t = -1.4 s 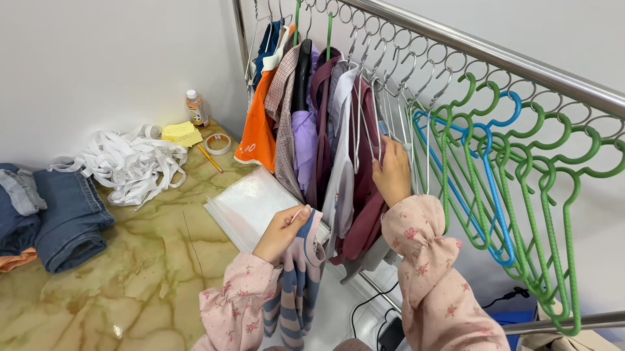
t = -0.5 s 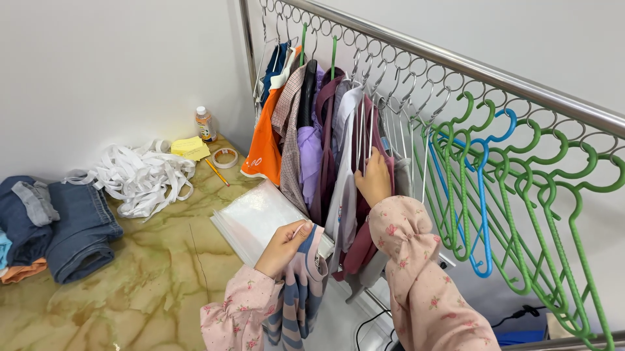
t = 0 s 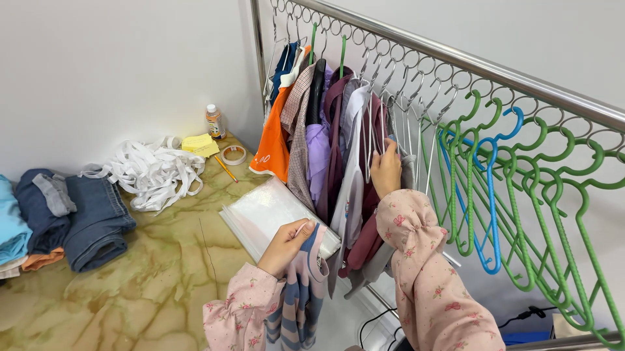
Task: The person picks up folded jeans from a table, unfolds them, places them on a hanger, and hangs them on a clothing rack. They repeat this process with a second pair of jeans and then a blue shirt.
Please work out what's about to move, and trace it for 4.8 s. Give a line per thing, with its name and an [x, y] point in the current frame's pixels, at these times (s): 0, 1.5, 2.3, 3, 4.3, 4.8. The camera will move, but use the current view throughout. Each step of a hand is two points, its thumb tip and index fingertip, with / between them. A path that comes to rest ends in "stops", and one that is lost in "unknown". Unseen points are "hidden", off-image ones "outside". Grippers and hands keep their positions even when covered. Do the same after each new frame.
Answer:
pink and blue striped shirt: [301, 288] outside outside outside outside outside
silver wire hanger: [382, 117] [390, 265] outside [337, 344] [354, 327] [372, 310]
left hand: [311, 219]/[304, 242] [318, 282]/[309, 308] [228, 301]/[240, 309] [246, 346]/[250, 343] [275, 305]/[273, 304] [340, 279]/[343, 279]
right hand: [376, 154]/[385, 142] [414, 276]/[400, 273] [355, 335]/outside [330, 335]/[349, 338] outside outside

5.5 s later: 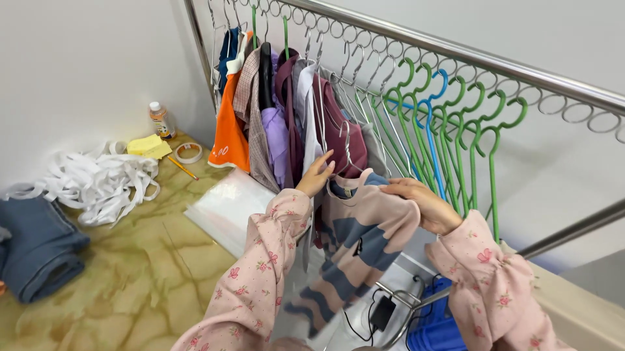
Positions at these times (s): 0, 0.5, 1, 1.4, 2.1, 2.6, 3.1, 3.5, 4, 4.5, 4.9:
pink and blue striped shirt: [361, 234] [346, 135] [336, 152] [343, 150] [244, 221] stops
silver wire hanger: [349, 164] [344, 84] [343, 62] [330, 74] [330, 74] hidden hidden hidden hidden hidden hidden
faded blue jeans: [39, 246] [39, 246] [39, 246] [39, 246] [39, 246] [39, 246] [39, 246] [82, 220] [98, 221] [135, 257] [167, 291]
left hand: [338, 163]/[336, 150] [335, 154]/[335, 142] [336, 152]/[337, 137] [336, 160]/[332, 146] [321, 235]/[325, 231] [189, 282]/[197, 274] outside outside outside outside/[84, 342] [176, 322]/[172, 328]
right hand: [388, 187]/[393, 183] [357, 133]/[351, 124] [342, 132]/[343, 122] [365, 160]/[365, 141] [355, 265]/[366, 235] [266, 276]/[263, 261] [85, 285]/[89, 279] [88, 247]/[121, 245] [114, 244]/[128, 247] [167, 285]/[177, 288] [223, 297]/[225, 296]

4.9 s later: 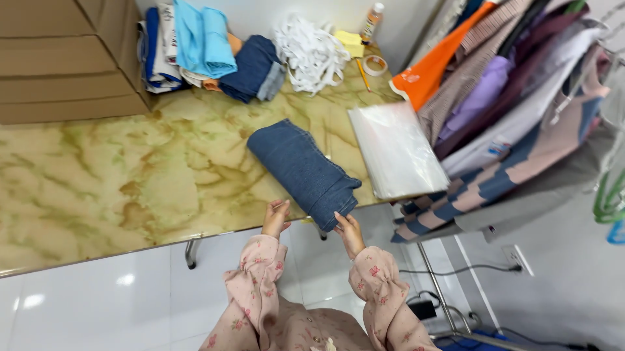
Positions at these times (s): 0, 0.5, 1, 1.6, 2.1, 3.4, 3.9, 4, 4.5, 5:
faded blue jeans: [303, 174] [302, 172] [242, 195] [258, 195] [258, 197] [198, 208] [219, 204] [219, 202] [216, 210] [248, 243]
left hand: [288, 200]/[280, 201] [293, 196]/[286, 194] [238, 202]/[224, 216] [252, 206]/[245, 215] [217, 213]/[211, 218] [199, 210]/[176, 197] [196, 215]/[183, 203] [198, 215]/[185, 203] [281, 213]/[275, 200] [288, 195]/[278, 175]
right hand: [332, 210]/[331, 209] [329, 193]/[344, 191] [302, 221]/[299, 215] [288, 221]/[294, 219] [353, 193]/[365, 187] [247, 212]/[234, 191] [321, 175]/[332, 158] [297, 189]/[320, 157] [318, 195]/[338, 168] [360, 266]/[356, 223]

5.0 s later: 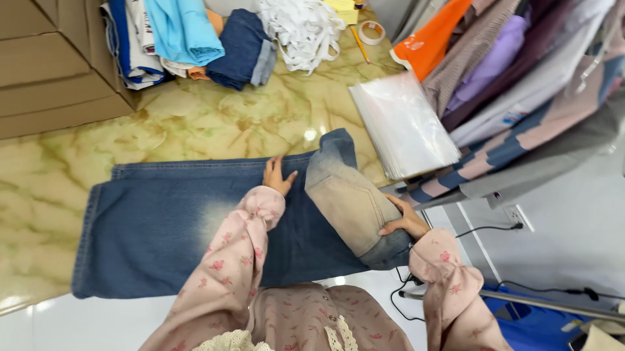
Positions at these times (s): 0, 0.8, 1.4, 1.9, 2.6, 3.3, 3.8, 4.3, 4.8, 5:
faded blue jeans: [269, 224] [410, 269] [397, 260] [394, 246] [393, 260] [411, 235] [425, 238] [418, 250] [440, 243] [436, 247]
left hand: [297, 173]/[284, 154] [372, 233]/[372, 222] [389, 229]/[366, 229] [388, 216]/[376, 224] [389, 207]/[384, 210] [407, 195]/[417, 203] [447, 258]/[433, 238] [429, 228]/[426, 225] [359, 121]/[360, 123] [352, 120]/[355, 121]
right hand: [382, 233]/[372, 193] [448, 262]/[433, 239] [462, 271]/[426, 252] [416, 265]/[433, 242] [429, 262]/[428, 257] [433, 221]/[446, 220] [418, 244]/[430, 232] [442, 239]/[448, 237] [619, 244]/outside [617, 248]/outside

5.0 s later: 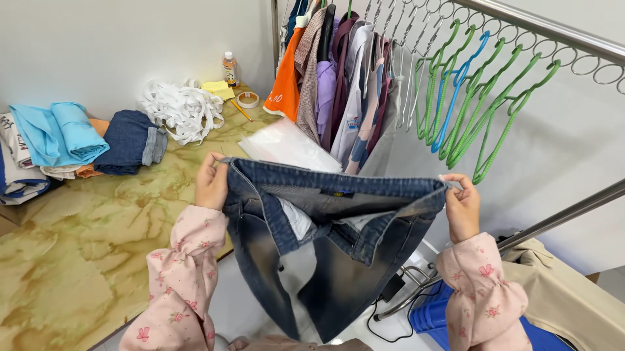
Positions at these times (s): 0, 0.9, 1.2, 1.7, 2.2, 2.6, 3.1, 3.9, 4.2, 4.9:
faded blue jeans: [327, 239] [294, 202] [289, 182] [293, 172] [294, 189] [302, 228] [296, 254] [289, 253] [285, 257] [305, 263]
silver wire hanger: hidden [368, 59] [366, 50] [382, 41] [388, 61] [341, 100] [266, 178] [273, 177] [270, 179] [332, 202]
left hand: [226, 163]/[228, 163] [230, 136]/[229, 139] [234, 125]/[232, 128] [240, 116]/[237, 121] [216, 125]/[221, 125] [208, 156]/[192, 145] [185, 166]/[161, 173] [198, 148]/[169, 155] [203, 147]/[187, 158] [229, 201]/[229, 210]
right hand: [443, 187]/[441, 177] [374, 102]/[372, 101] [364, 93]/[353, 105] [378, 91]/[365, 97] [399, 145]/[382, 164] [420, 191]/[401, 214] [389, 230]/[394, 253] [376, 257]/[385, 277] [372, 264]/[372, 284] [394, 236]/[382, 227]

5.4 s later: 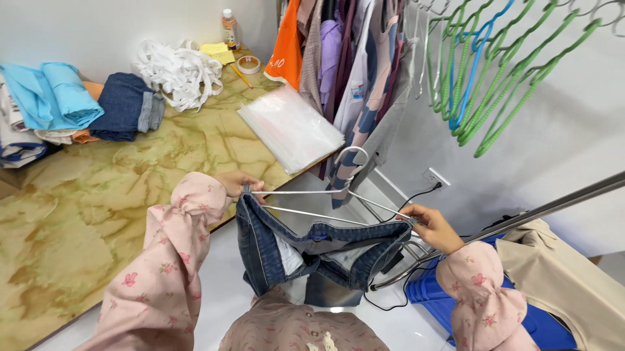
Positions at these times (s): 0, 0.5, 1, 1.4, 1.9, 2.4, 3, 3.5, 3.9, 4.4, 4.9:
faded blue jeans: [317, 253] [321, 250] [319, 249] [320, 247] [335, 252] [373, 248] [376, 211] [359, 143] [377, 136] [385, 140] [363, 115]
silver wire hanger: [347, 192] [354, 187] [345, 180] [339, 176] [371, 180] [431, 149] [388, 106] [386, 62] [411, 57] [420, 64] [392, 30]
white shirt with logo: [355, 73] [355, 73] [355, 73] [355, 73] [355, 73] [355, 73] [355, 73] [355, 73] outside [350, 17] [354, 8]
left hand: [265, 186]/[269, 197] [249, 179]/[258, 183] [260, 176]/[250, 178] [263, 172]/[260, 179] [300, 156]/[295, 163] [342, 136]/[344, 130] [356, 103]/[359, 103] [383, 61]/[384, 71] [391, 73]/[393, 62] [352, 73]/[347, 71] [357, 82]/[354, 82]
right hand: [407, 222]/[396, 215] [408, 221]/[401, 213] [409, 220]/[399, 213] [413, 210]/[412, 215] [417, 232]/[433, 245] [458, 204]/[444, 204] [406, 137]/[399, 142] [391, 93]/[386, 99] [426, 89]/[416, 90] [430, 97]/[419, 94] [395, 62]/[388, 67]

